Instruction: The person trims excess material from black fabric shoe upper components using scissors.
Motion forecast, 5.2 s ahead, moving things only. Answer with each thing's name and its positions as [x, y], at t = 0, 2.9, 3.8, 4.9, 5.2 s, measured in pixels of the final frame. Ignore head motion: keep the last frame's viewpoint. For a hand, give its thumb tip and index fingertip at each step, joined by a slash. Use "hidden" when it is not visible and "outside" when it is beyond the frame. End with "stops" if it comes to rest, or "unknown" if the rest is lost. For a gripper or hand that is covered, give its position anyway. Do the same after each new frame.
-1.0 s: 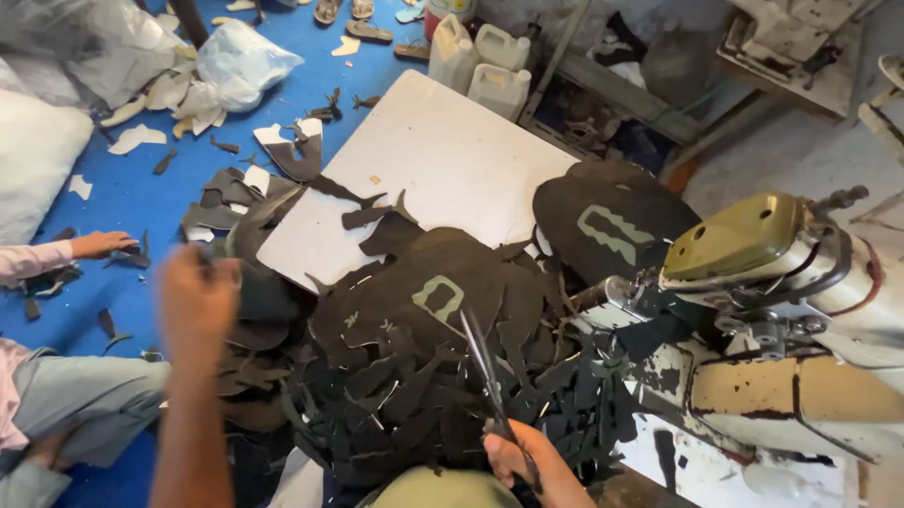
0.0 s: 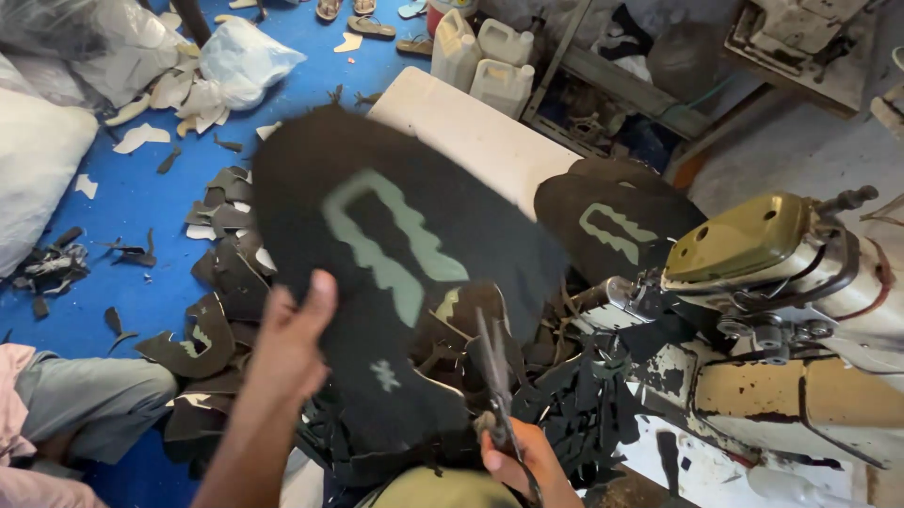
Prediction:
metal scissors: [500, 402] hidden [479, 408] stops
black shoe upper with green trim: [388, 254] [398, 288] [410, 290] [417, 300] [433, 307]
left hand: [335, 284]/[338, 272] [427, 367]/[432, 354] [394, 349]/[389, 305] [395, 342]/[393, 285] [400, 358]/[400, 304]

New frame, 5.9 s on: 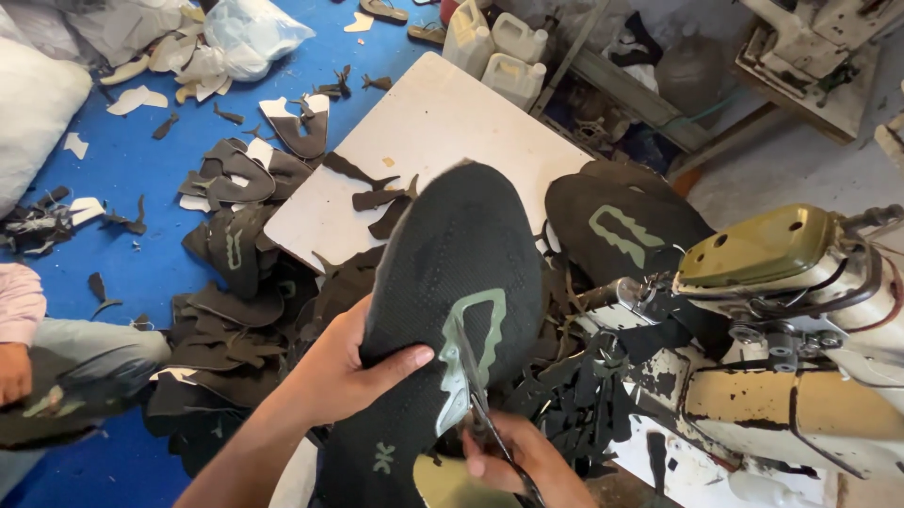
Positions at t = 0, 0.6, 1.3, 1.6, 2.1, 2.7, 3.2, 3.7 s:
metal scissors: [479, 402] [490, 408] [486, 399] [490, 399] [491, 349] [488, 386] [493, 359] [494, 330]
black shoe upper with green trim: [452, 310] [455, 298] [461, 324] [465, 335] [461, 318] [463, 337] [463, 314] [474, 316]
left hand: [425, 355]/[430, 303] [431, 348]/[429, 307] [437, 359]/[443, 320] [442, 359]/[449, 318] [441, 354]/[438, 311] [443, 340]/[441, 297] [432, 321]/[434, 284] [443, 336]/[446, 279]
right hand: [466, 465]/[477, 458] [469, 450]/[483, 457] [472, 457]/[460, 437] [476, 459]/[457, 414] [492, 446]/[482, 414] [488, 461]/[463, 391] [493, 423]/[481, 401] [518, 410]/[503, 371]

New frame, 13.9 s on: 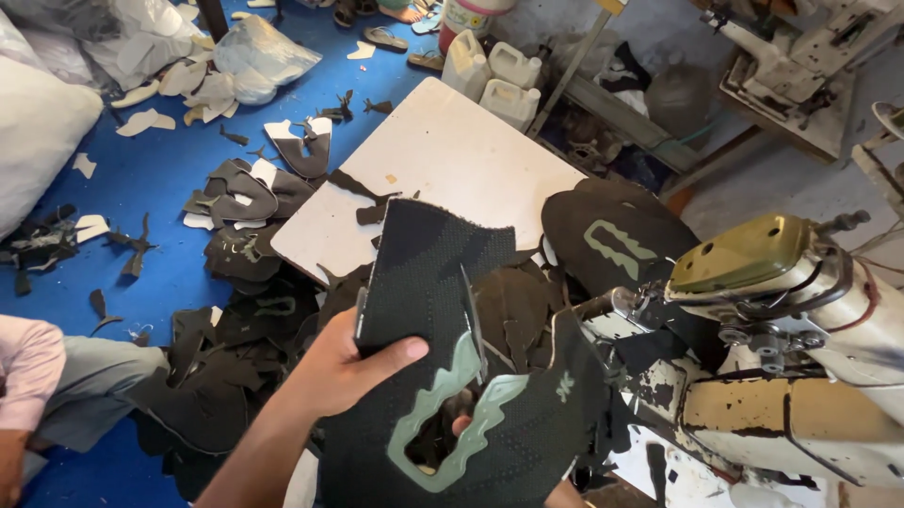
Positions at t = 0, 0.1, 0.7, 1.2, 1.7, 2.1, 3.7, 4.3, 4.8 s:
metal scissors: hidden [455, 323] [527, 382] [500, 409] [517, 456] [505, 452] hidden [492, 380] [492, 390]
black shoe upper with green trim: [445, 395] [418, 382] hidden hidden hidden hidden hidden hidden hidden
black shoe upper with green trim: hidden [457, 279] [457, 279] [505, 261] [468, 291] [411, 255] [405, 272] [427, 288] [435, 281]
left hand: [411, 346]/[418, 325] [363, 335]/[364, 304] [312, 273]/[287, 258] [424, 262]/[419, 238] [416, 316]/[424, 291] [402, 321]/[403, 282] [433, 359]/[431, 335] [427, 360]/[424, 338] [414, 348]/[416, 317]

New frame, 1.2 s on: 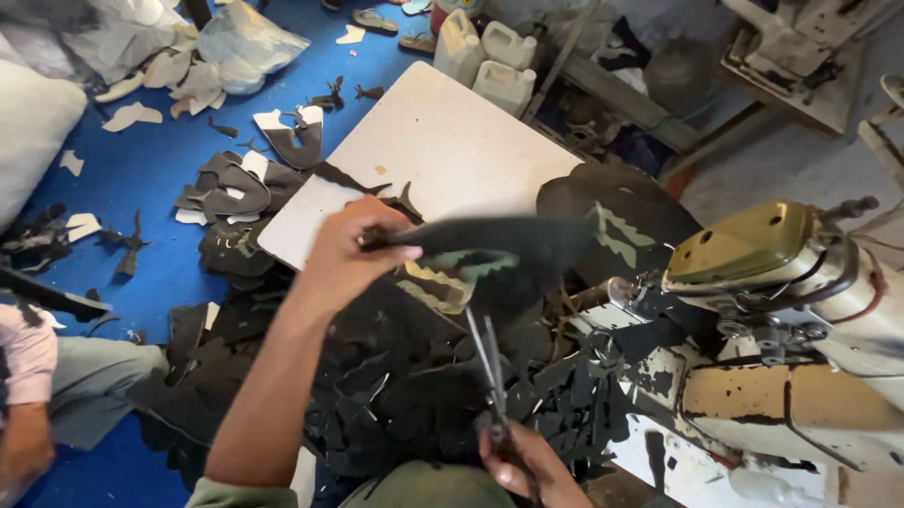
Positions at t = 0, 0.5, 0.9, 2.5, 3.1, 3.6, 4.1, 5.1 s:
metal scissors: [497, 402] [515, 448] [503, 445] hidden [489, 372] [489, 382] [474, 397] [472, 401]
black shoe upper with green trim: [487, 257] [452, 289] [387, 256] [382, 273] [406, 289] [410, 283] [397, 285] [428, 311]
left hand: [414, 257]/[407, 232] [407, 312]/[416, 286] [392, 319]/[392, 279] [424, 357]/[422, 332] [418, 358]/[415, 335] [404, 347]/[405, 314] [385, 326]/[391, 295] [411, 360]/[420, 320]
right hand: [495, 459]/[489, 452] [480, 429]/[477, 422] [476, 459]/[478, 456] unknown

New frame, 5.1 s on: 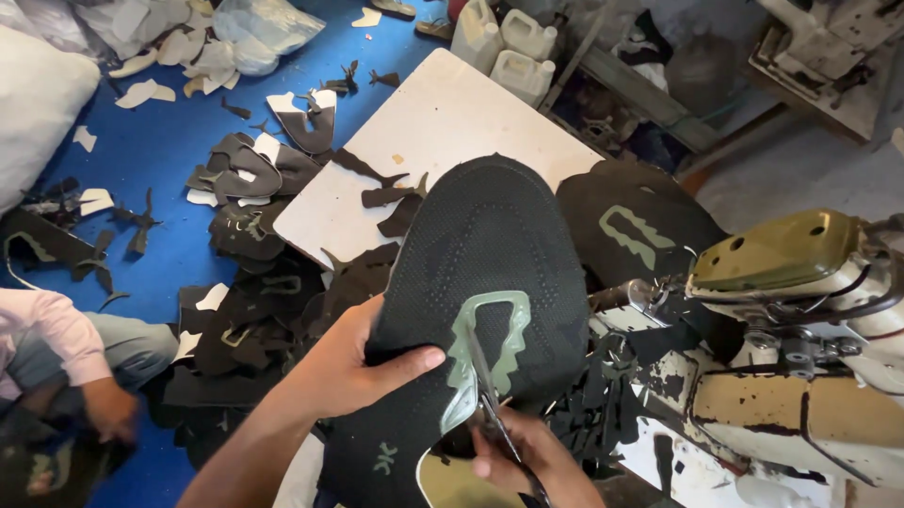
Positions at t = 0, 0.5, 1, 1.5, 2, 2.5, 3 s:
metal scissors: [489, 398] [500, 397] [497, 399] [494, 400] [501, 385] [506, 382] [506, 349]
black shoe upper with green trim: [477, 313] [475, 312] [478, 322] [479, 342] [479, 329] [480, 341] [495, 317]
left hand: [435, 356]/[445, 314] [446, 361]/[449, 327] [442, 359]/[449, 327] [455, 360]/[464, 318] [453, 349]/[458, 303] [461, 357]/[466, 309] [459, 325]/[451, 256]
right hand: [477, 465]/[481, 452] [482, 455]/[475, 440] [482, 459]/[495, 466] [480, 461]/[465, 420] [492, 452]/[481, 424] [494, 445]/[484, 411] [519, 428]/[495, 388]

